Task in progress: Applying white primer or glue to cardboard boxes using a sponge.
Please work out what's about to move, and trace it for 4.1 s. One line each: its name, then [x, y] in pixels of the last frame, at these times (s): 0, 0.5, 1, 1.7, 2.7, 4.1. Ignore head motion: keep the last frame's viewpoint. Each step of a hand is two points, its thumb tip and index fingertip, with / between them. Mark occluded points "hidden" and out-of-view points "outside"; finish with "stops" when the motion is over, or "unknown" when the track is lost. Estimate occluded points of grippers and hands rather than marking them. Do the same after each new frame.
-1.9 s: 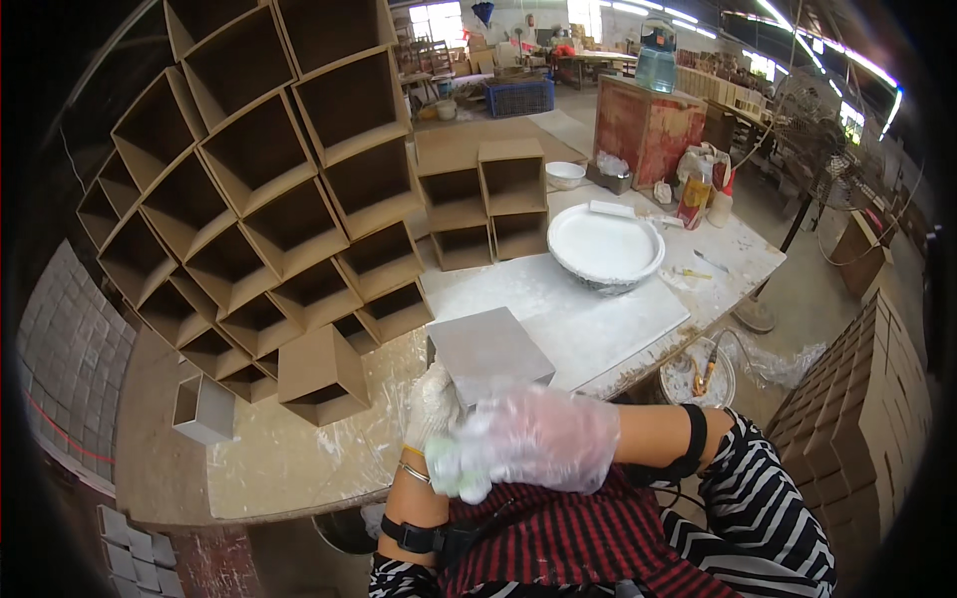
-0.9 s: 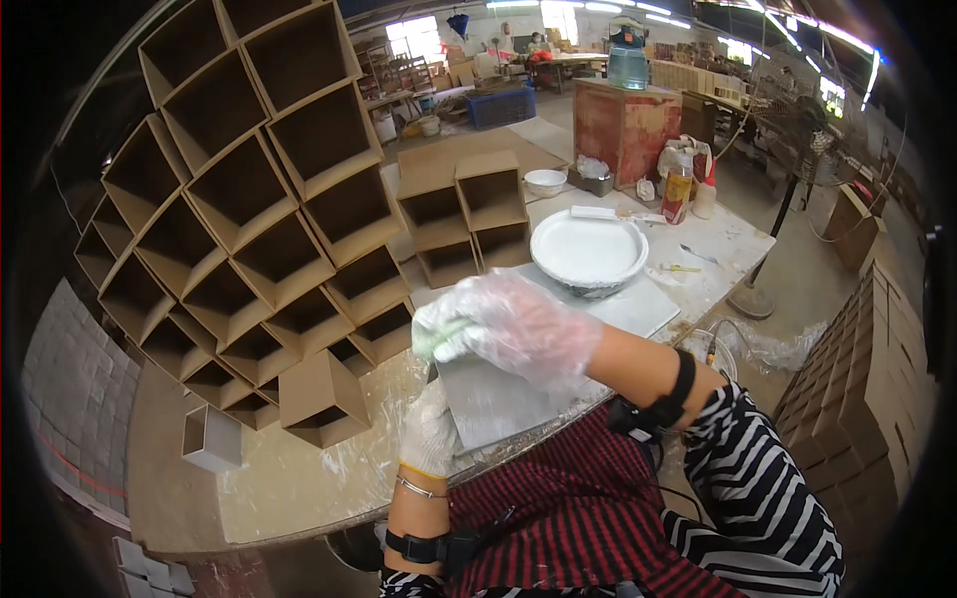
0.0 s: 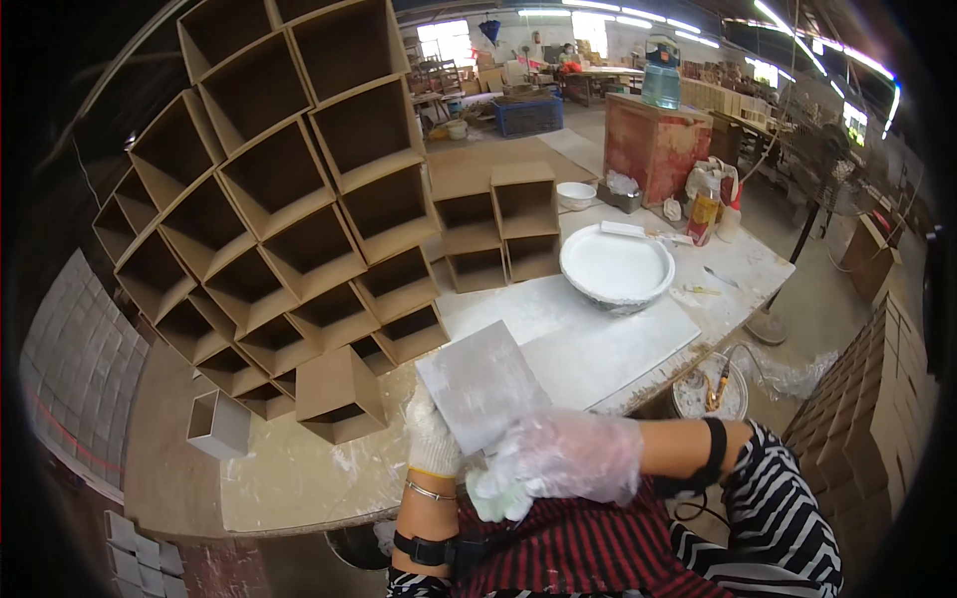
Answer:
white-coated cardboard box: [481, 387] [488, 388] [495, 398] [490, 379] [513, 408] [468, 395]
green sponge: [498, 493] [553, 351] [538, 358] [484, 424] [492, 333] [521, 444]
left hand: [426, 374]/[451, 357] [428, 384]/[446, 362] [445, 381]/[469, 362] [444, 372]/[467, 354] [450, 383]/[479, 370] [418, 373]/[442, 356]
right hand: [517, 489]/[488, 481] [568, 343]/[549, 319] [541, 377]/[520, 346] [499, 430]/[473, 426] [503, 382]/[470, 365] [531, 466]/[508, 467]

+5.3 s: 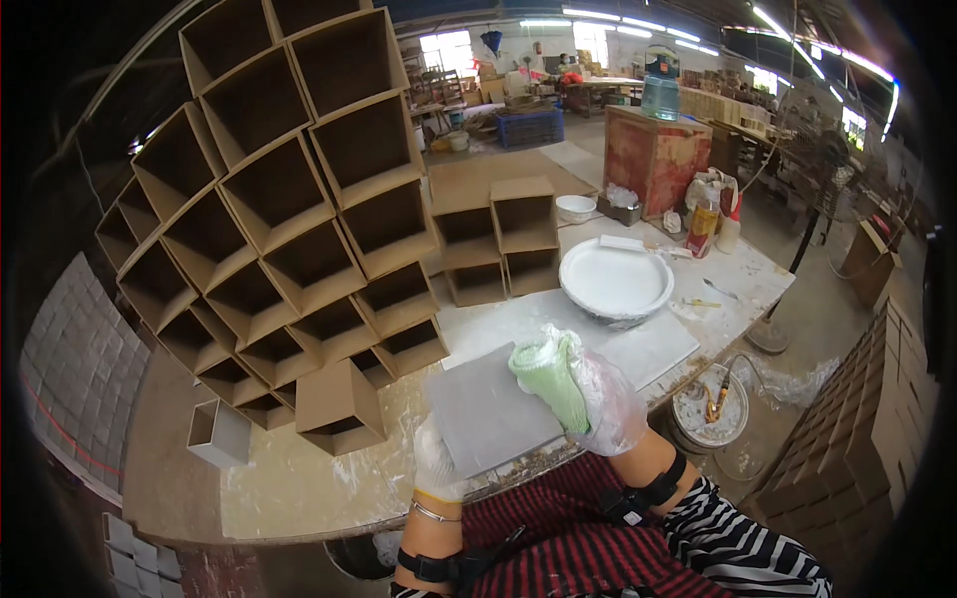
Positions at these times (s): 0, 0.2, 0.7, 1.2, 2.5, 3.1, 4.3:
white-coated cardboard box: [490, 413] [489, 423] [492, 451] [488, 465] [476, 433] [453, 417] [355, 423]
green sponge: [550, 381] [543, 406] [482, 403] [456, 428] [474, 391] [502, 430] [574, 408]
left hand: [434, 404]/[460, 387] [419, 399]/[457, 381] [419, 407]/[463, 390] [425, 407]/[456, 387] [403, 386]/[451, 373] [387, 396]/[428, 379] [385, 439]/[378, 409]
right hand: [546, 392]/[542, 349] [533, 402]/[524, 371] [503, 438]/[481, 426] [492, 451]/[461, 452] [505, 418]/[476, 403] [521, 447]/[499, 441] [576, 386]/[566, 381]

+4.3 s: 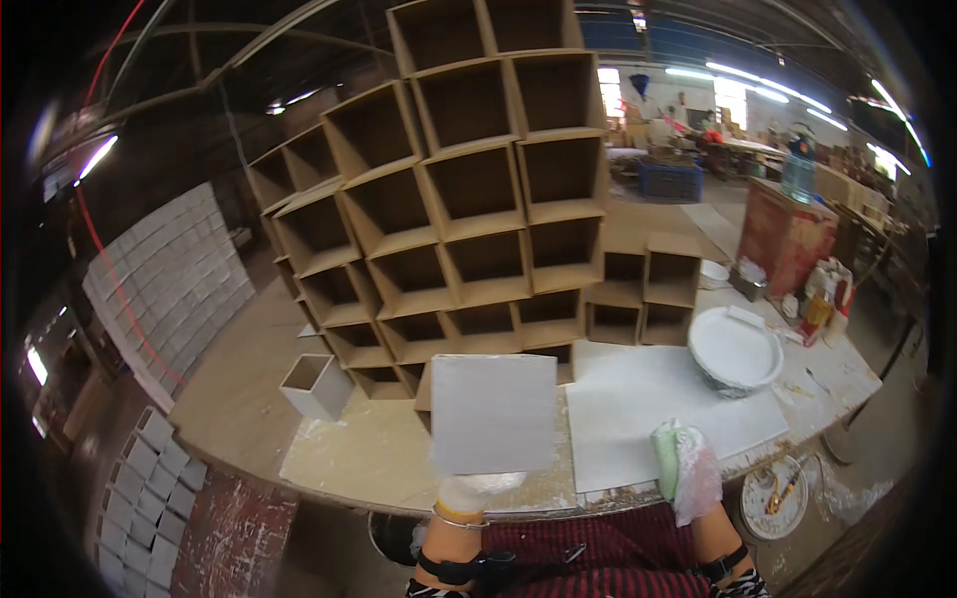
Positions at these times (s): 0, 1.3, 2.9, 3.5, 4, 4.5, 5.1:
white-coated cardboard box: [493, 414] [293, 436] [309, 426] stops
brown cardboard box: [425, 398] [425, 398] [455, 400] [610, 421] [618, 414] [607, 427] [601, 429]
green sponge: [667, 459] [677, 467] [673, 455] [702, 418] [684, 398] [642, 380] [623, 394]
left hand: [499, 438]/[499, 411] [306, 411]/[299, 429] [447, 408]/[446, 401] [584, 414]/[591, 404] [574, 414]/[585, 401] [576, 385]/[587, 392] [561, 394]/[579, 401]
right hand: [676, 439]/[668, 433] [693, 443]/[684, 436] [694, 424]/[665, 423] [694, 413]/[701, 381] [676, 398]/[672, 373] [637, 401]/[623, 382] [625, 413]/[619, 404]

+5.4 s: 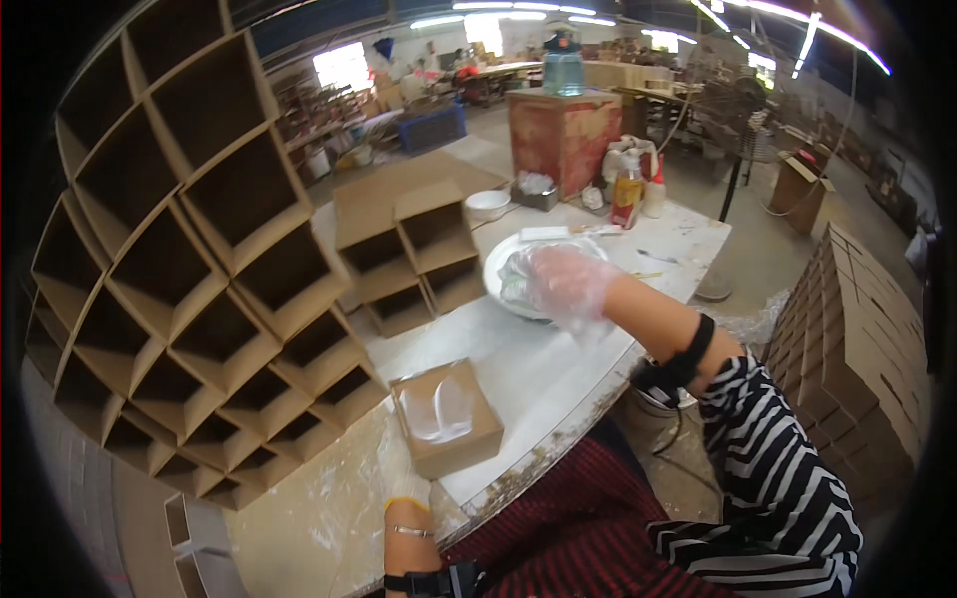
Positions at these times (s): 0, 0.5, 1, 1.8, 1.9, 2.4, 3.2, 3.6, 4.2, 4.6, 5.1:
brown cardboard box: [446, 419] [469, 411] [487, 406] [488, 416] [491, 420] [487, 420] [488, 411] stops
green sponge: [517, 281] [556, 274] [556, 306] [452, 371] [448, 373] [449, 414] [461, 373] [525, 389] [548, 373] [528, 387] [568, 429]
left hand: [386, 410]/[405, 401] [411, 401]/[428, 389] [442, 418]/[438, 382] [445, 414]/[445, 380] stops
right hand: [520, 302]/[525, 295] [551, 294]/[553, 284] [540, 312]/[525, 301] [477, 385]/[448, 375] [481, 406]/[454, 400] [473, 420]/[445, 412] [468, 372]/[459, 358] [546, 386]/[543, 378] [539, 360]/[532, 348] [517, 367]/[512, 360] [549, 410]/[531, 397]

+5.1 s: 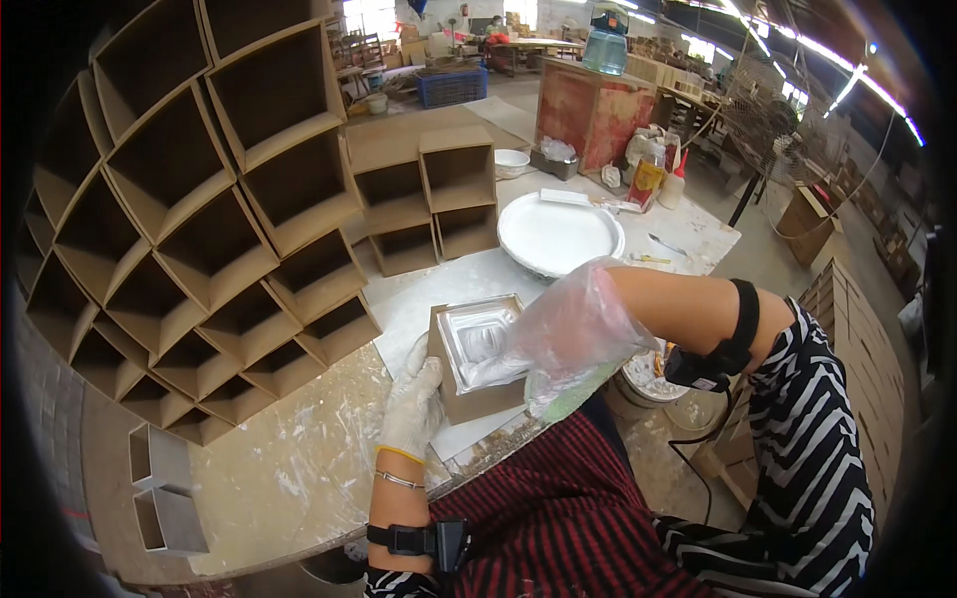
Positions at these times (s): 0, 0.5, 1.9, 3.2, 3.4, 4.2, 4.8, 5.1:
green sponge: [568, 393] hidden [589, 384] [456, 292] [433, 305] [554, 361] [564, 357] [514, 364]
right hand: [553, 370]/[534, 355] [580, 311]/[544, 308] [580, 380]/[557, 361] [465, 311]/[437, 300] [439, 328]/[420, 310] [563, 382]/[543, 373] [559, 370]/[539, 354] [534, 399]/[487, 383]

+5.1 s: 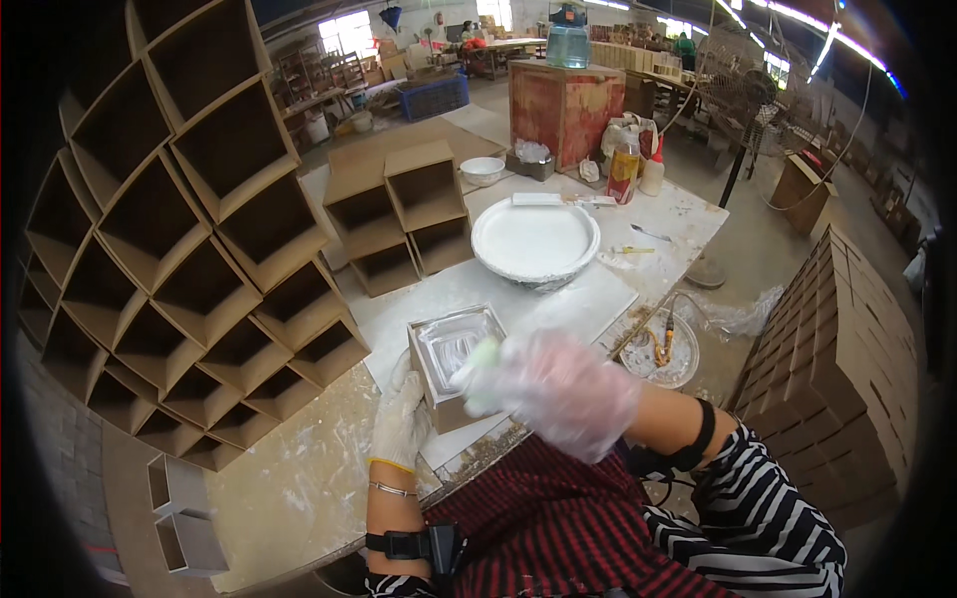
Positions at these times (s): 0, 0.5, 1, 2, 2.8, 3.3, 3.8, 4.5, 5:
brown cardboard box: [461, 366] [468, 366] [411, 355] [435, 361] [433, 369] [428, 354] [424, 393] [434, 368] [429, 367]
green sponge: [480, 374] [570, 354] [566, 353] [501, 341] [427, 324] [423, 409] [367, 377] [390, 328] [473, 323]
left hand: [422, 371]/[424, 341] [421, 370]/[422, 341] [450, 360]/[447, 310] [456, 414]/[393, 348] [452, 412]/[362, 365] [462, 404]/[389, 373] [458, 411]/[377, 366] [453, 414]/[368, 375] [437, 419]/[366, 372]
right hand: [504, 406]/[455, 394] [581, 381]/[551, 364] [563, 359]/[557, 327] [497, 343]/[474, 337] [432, 335]/[407, 315] [442, 412]/[436, 415] [376, 383]/[363, 368] [394, 334]/[379, 333] [473, 335]/[452, 324]

